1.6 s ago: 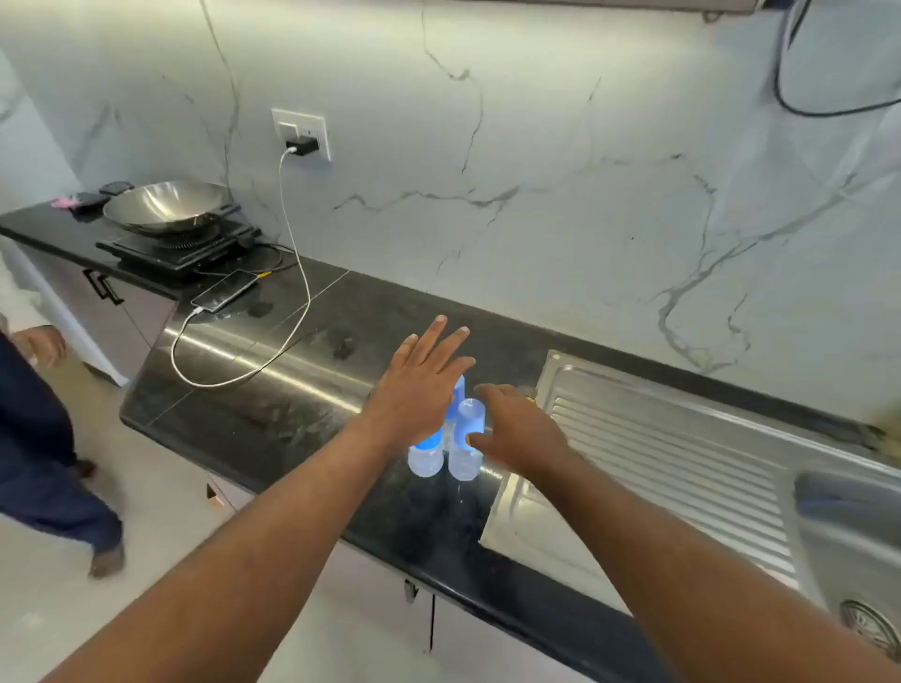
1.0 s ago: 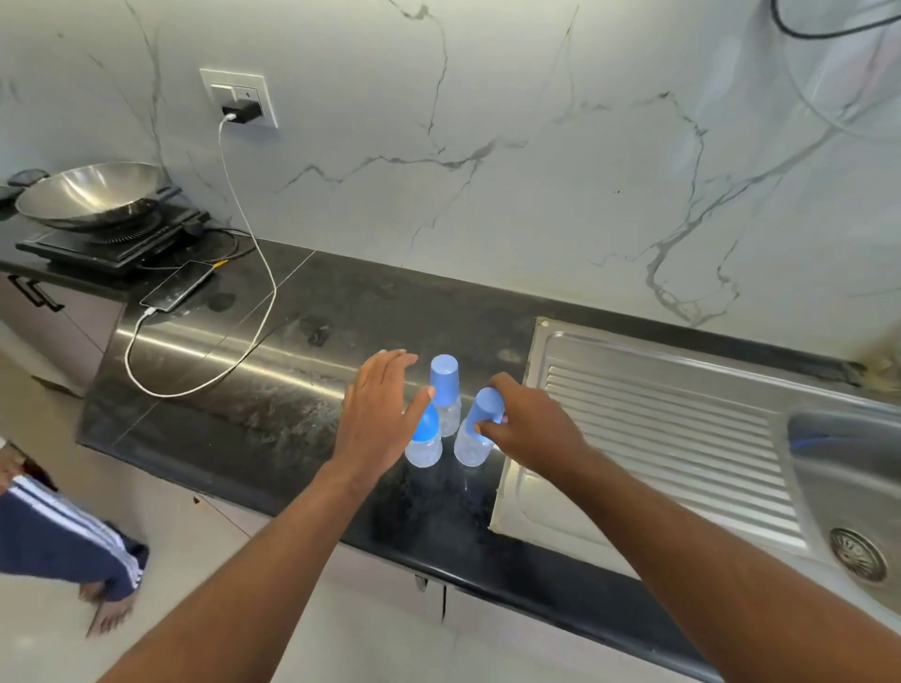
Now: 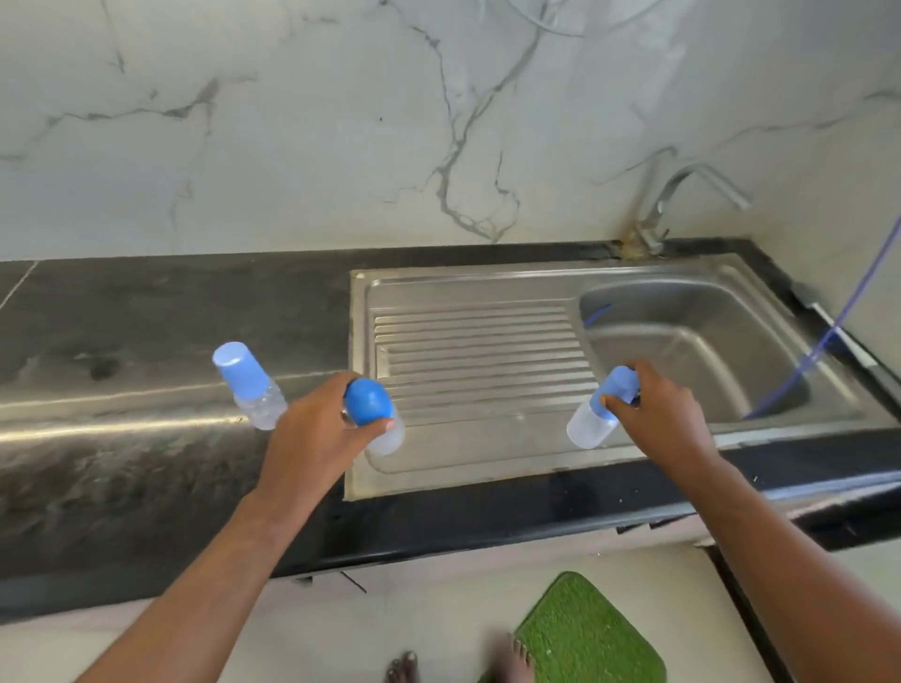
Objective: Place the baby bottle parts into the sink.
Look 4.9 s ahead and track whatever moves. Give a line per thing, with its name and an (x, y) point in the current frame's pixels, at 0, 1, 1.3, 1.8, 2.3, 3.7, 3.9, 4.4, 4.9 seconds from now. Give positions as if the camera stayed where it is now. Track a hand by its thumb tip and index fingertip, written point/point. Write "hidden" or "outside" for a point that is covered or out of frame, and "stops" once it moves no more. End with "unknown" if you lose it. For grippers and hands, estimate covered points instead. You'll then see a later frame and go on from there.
baby bottle with tall light-blue cap: (251, 386) (251, 386) (251, 386) (251, 386) (263, 393) (471, 422) stops
clear printed baby bottle body: (384, 434) (529, 442) stops
bright blue dome cap: (366, 399) (542, 405) stops
bright blue screw ring with clear nipple: (374, 415) (540, 419) (535, 423) (535, 423) (535, 423) (535, 423) (535, 423) (535, 423) hidden
left hand: (389, 421)/(365, 388) (550, 423)/(533, 384) (544, 422)/(511, 366) (296, 438)/(266, 423) (276, 416)/(244, 397) (477, 429)/(462, 379) (476, 431)/(460, 379) (505, 353)/(507, 331) (629, 366)/(642, 340)
right hand: (609, 397)/(622, 370) (542, 330)/(529, 232) (440, 304)/(429, 194) (240, 378)/(192, 316) (287, 369)/(257, 359) (449, 415)/(473, 388) (450, 416)/(470, 379) (539, 355)/(546, 335) (660, 394)/(639, 346)

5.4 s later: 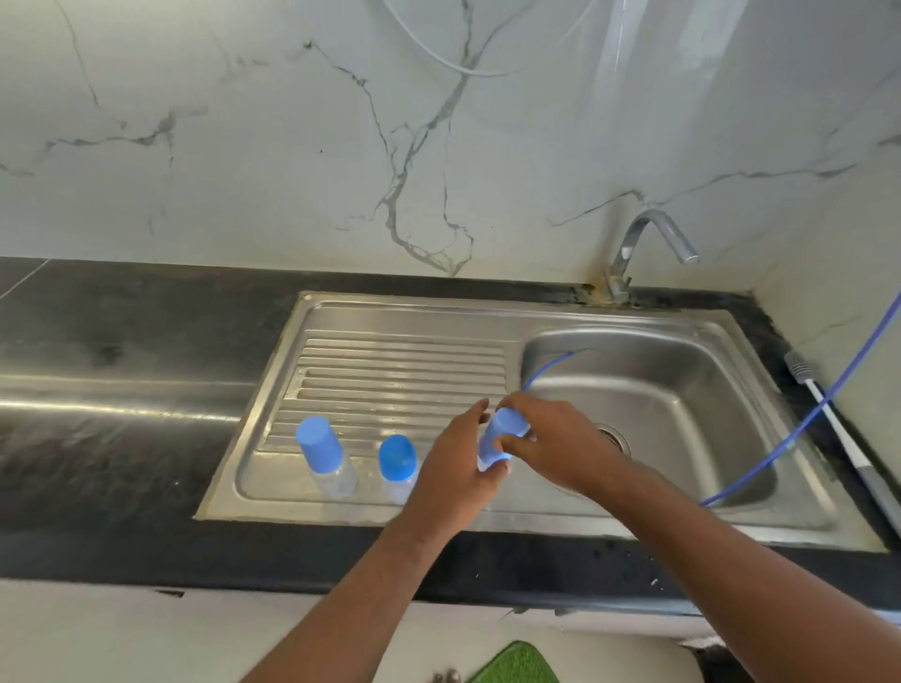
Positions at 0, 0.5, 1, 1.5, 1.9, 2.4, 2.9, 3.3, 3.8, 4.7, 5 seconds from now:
slim clear baby bottle body: (487, 459) (565, 449) (602, 474) (621, 403) (603, 424) (610, 415) (642, 386) (674, 403) (687, 395) (683, 354) (644, 394)
tall light-blue bottle cap: (505, 428) (593, 423) (664, 425) (671, 411) (658, 436) (650, 459) (651, 469) stops
light-blue screw ring: (491, 448) (572, 440) (630, 442) (612, 412) (594, 422) (593, 432) (619, 426) (638, 437) (643, 442) (668, 433) (670, 444)
clear silicone nipple: hidden hidden hidden (640, 399) (615, 402) (615, 412) (649, 413) hidden hidden hidden hidden
left hand: (506, 458)/(489, 401) (603, 450)/(580, 439) (672, 451)/(655, 444) (647, 422)/(624, 405) (606, 436)/(597, 409) (612, 444)/(589, 411) (626, 434)/(612, 384) (640, 462)/(634, 397) (636, 463)/(627, 441) (615, 393)/(587, 401) (596, 439)/(569, 432)
right hand: (501, 441)/(501, 416) (603, 413)/(598, 410) (649, 378)/(672, 417) (674, 432)/(657, 405) (668, 447)/(666, 432) (663, 465)/(659, 448) (647, 431)/(624, 406) (652, 457)/(658, 438) (658, 447)/(647, 427) (667, 435)/(671, 418) (666, 444)/(668, 418)

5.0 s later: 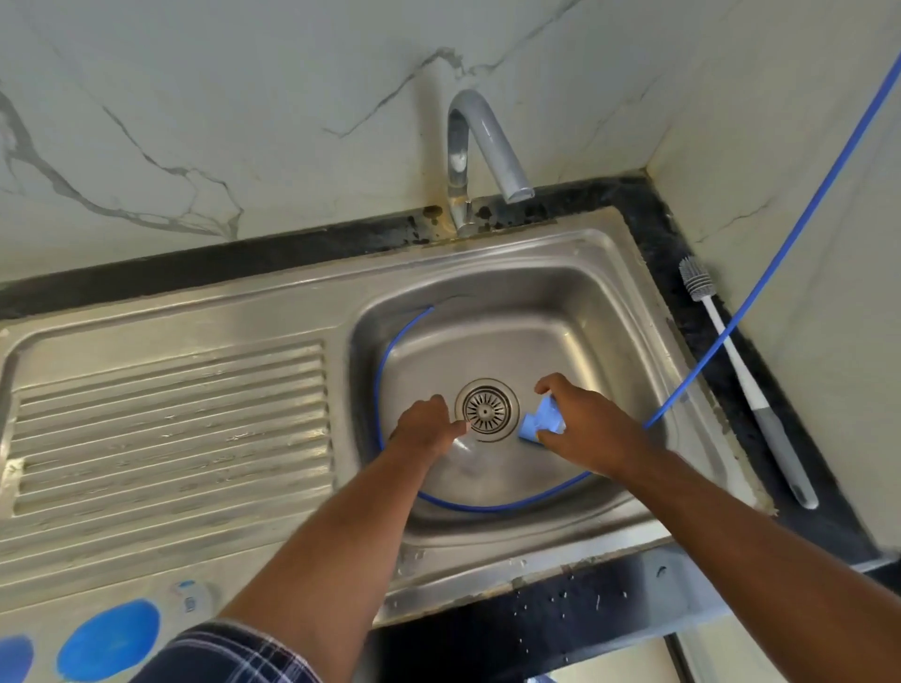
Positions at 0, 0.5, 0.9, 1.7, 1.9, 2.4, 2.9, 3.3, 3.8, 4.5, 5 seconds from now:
slim clear baby bottle body: (462, 451) (483, 405) stops
light-blue screw ring: (550, 413) (531, 411) (510, 410) (510, 432) (510, 429) (513, 441) (520, 454) (507, 446) (501, 445) (486, 430) (485, 440)
clear silicone nipple: hidden (543, 413) (535, 409) (514, 432) (510, 431) (515, 447) (519, 456) (507, 448) (496, 445) (544, 394) (517, 431)
left hand: (468, 422)/(439, 415) (470, 404)/(457, 403) (514, 408)/(513, 406) (501, 421)/(513, 421) (506, 425)/(515, 421) (520, 448)/(518, 435) (521, 450)/(522, 444) (497, 438)/(513, 435) (499, 445)/(500, 429) (484, 422)/(491, 428) (480, 431)/(482, 432)
right hand: (537, 434)/(540, 392) (523, 433)/(525, 391) (506, 431)/(508, 403) (501, 437)/(495, 427) (504, 437)/(497, 430) (518, 449)/(496, 449) (511, 451)/(492, 449) (499, 446)/(488, 428) (523, 428)/(507, 418) (535, 397)/(537, 396) (518, 432)/(513, 428)

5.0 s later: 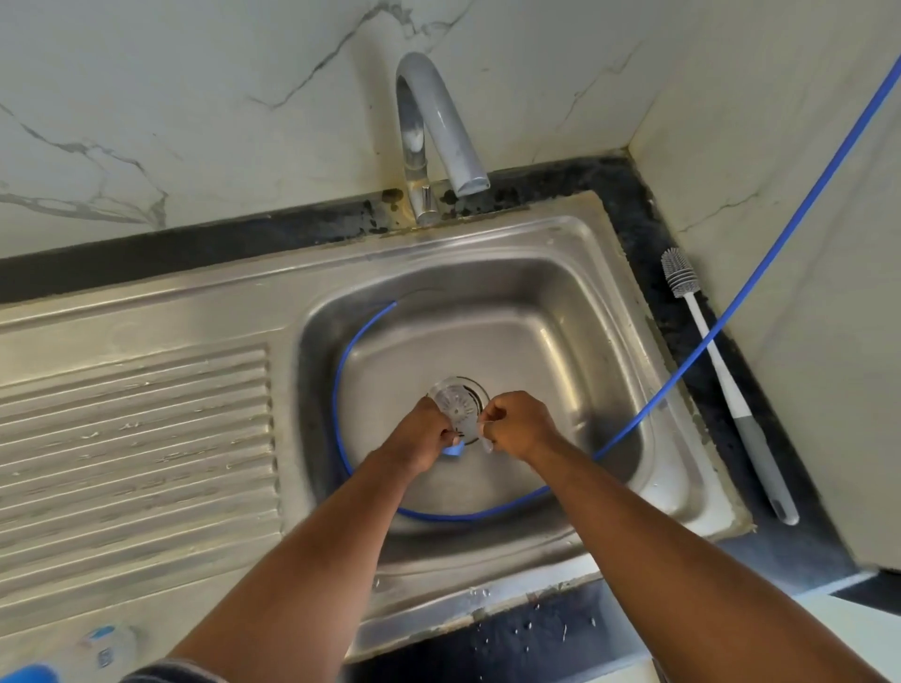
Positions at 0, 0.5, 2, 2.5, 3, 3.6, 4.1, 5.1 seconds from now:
clear silicone nipple: (486, 438) (454, 454) hidden hidden hidden hidden hidden hidden
clear printed baby bottle body: (103, 655) (103, 655) (103, 655) (214, 592) (400, 447) (412, 448) (404, 450) (425, 408)
bright blue dome cap: (28, 675) (28, 675) (67, 673) (174, 595) (417, 440) (472, 379) (513, 393) hidden
bright blue screw ring with clear nipple: hidden hidden hidden (128, 676) (409, 489) (434, 416) (411, 407) (452, 441)
left hand: (447, 437)/(450, 438) (404, 439)/(422, 433) outside outside/(128, 633) (450, 505)/(427, 456) (478, 448)/(449, 427) (435, 446)/(409, 404) (441, 455)/(425, 408)
right hand: (487, 439)/(481, 435) (455, 451)/(454, 443) outside (121, 675)/(158, 606) (369, 424)/(423, 461) (461, 346)/(463, 377) (511, 398)/(529, 387) (441, 496)/(443, 455)

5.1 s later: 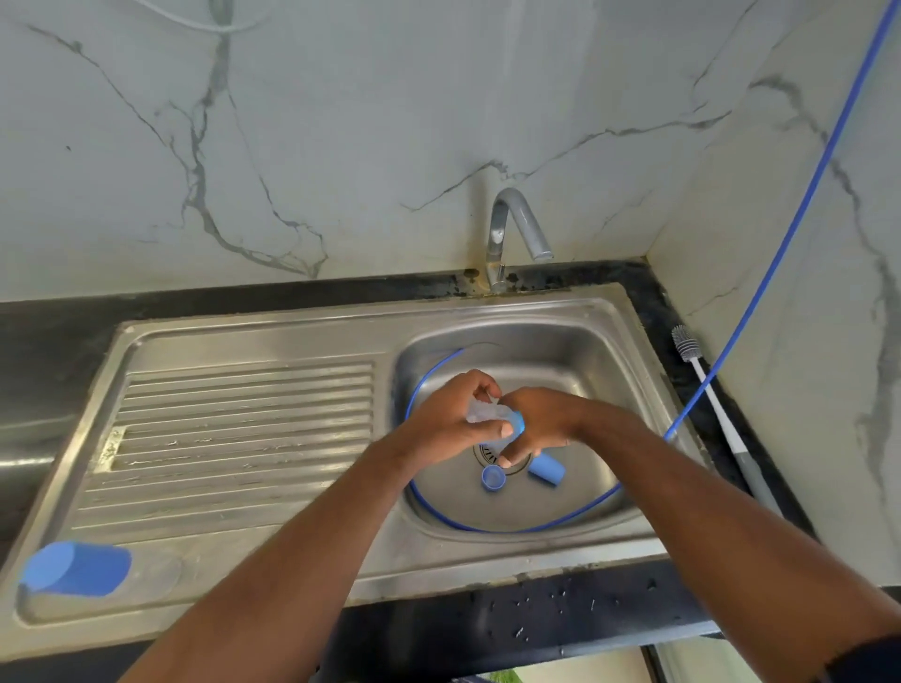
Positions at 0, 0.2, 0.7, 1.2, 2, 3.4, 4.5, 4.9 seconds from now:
clear printed baby bottle body: (486, 420) (492, 422) (488, 420) (515, 418) (478, 433) hidden (485, 450) (485, 450)
bright blue screw ring with clear nipple: (514, 424) (513, 420) (520, 426) (539, 421) (564, 416) (547, 408) (537, 409) (531, 405)
left hand: (508, 427)/(497, 398) (494, 404)/(490, 401) (465, 366)/(476, 433) (504, 369)/(503, 412) (480, 407)/(457, 413) (545, 406)/(545, 402) (528, 400)/(537, 413) (527, 390)/(534, 400)
right hand: (502, 465)/(504, 440) (506, 457)/(519, 438) (512, 441)/(525, 414) (530, 442)/(547, 421) (556, 433)/(561, 403) (542, 414)/(543, 413) (548, 411)/(526, 410) (532, 406)/(525, 415)

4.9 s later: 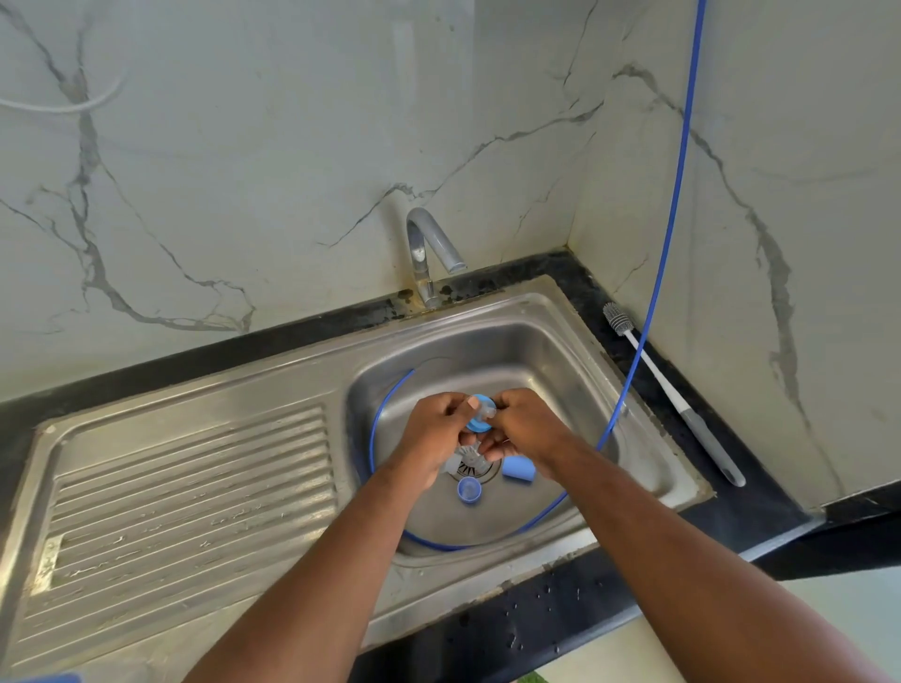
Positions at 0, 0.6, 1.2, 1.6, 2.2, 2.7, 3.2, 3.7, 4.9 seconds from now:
bright blue screw ring with clear nipple: (480, 413) (459, 418) (459, 434) (467, 441) (466, 447) (452, 440) (467, 439) (457, 443) (481, 459)
left hand: (472, 398)/(481, 407) (467, 420)/(459, 422) (469, 450)/(465, 434) (463, 439)/(464, 440) (483, 450)/(471, 450) (456, 435)/(460, 441) (480, 440)/(475, 438) (471, 439)/(457, 440) (479, 458)/(478, 443)
right hand: (481, 413)/(477, 423) (467, 435)/(444, 431) (457, 434)/(462, 444) (473, 443)/(479, 450) (472, 454)/(454, 457) (461, 442)/(442, 442) (476, 439)/(474, 443) (459, 454)/(439, 447) (490, 461)/(475, 463)

